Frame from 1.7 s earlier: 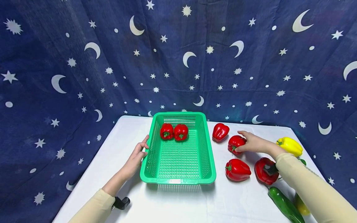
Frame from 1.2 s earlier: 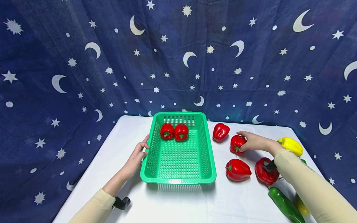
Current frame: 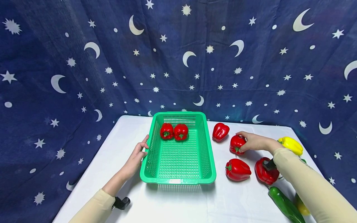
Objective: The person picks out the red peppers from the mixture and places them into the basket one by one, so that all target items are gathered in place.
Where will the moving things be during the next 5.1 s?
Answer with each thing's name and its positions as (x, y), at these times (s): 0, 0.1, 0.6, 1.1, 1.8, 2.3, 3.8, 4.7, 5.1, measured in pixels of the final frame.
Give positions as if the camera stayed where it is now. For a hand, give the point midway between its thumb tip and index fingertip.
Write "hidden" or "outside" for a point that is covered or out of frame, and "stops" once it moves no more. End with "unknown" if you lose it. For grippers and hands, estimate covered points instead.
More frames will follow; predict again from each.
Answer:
red bell pepper: (238, 144) (238, 144) (238, 145) (240, 138) (228, 129) (208, 132) (173, 142) (168, 147) (167, 148)
right hand: (240, 144) (240, 144) (239, 145) (241, 138) (228, 127) (209, 131) (174, 140) (168, 145) (167, 146)

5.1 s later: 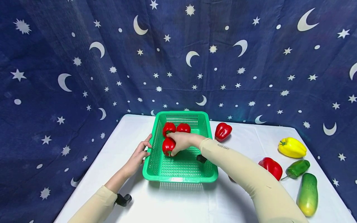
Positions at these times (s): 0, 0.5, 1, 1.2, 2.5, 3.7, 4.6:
right hand: (170, 145) (169, 146) (170, 145) (172, 146) (171, 146) (192, 127) (222, 120)

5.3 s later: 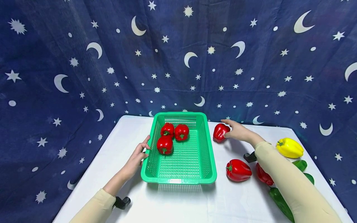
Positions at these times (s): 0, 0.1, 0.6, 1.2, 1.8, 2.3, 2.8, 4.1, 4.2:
right hand: (225, 128) (225, 129) (223, 130) (227, 133) (225, 135) (222, 133) stops

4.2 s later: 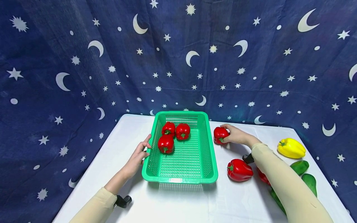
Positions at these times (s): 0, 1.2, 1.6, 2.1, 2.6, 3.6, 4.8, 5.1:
red bell pepper: (221, 136) (221, 137) (223, 135) (226, 129) (225, 121) (198, 130) (184, 146) (183, 146)
right hand: (223, 135) (222, 135) (223, 134) (226, 128) (226, 120) (199, 128) (186, 144) (185, 146)

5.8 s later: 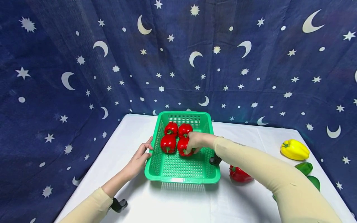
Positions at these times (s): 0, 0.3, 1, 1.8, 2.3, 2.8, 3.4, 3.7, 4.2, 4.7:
right hand: (187, 148) (188, 150) (191, 153) (194, 141) (200, 131) (218, 132) (235, 140) (241, 153) (244, 165) (243, 167)

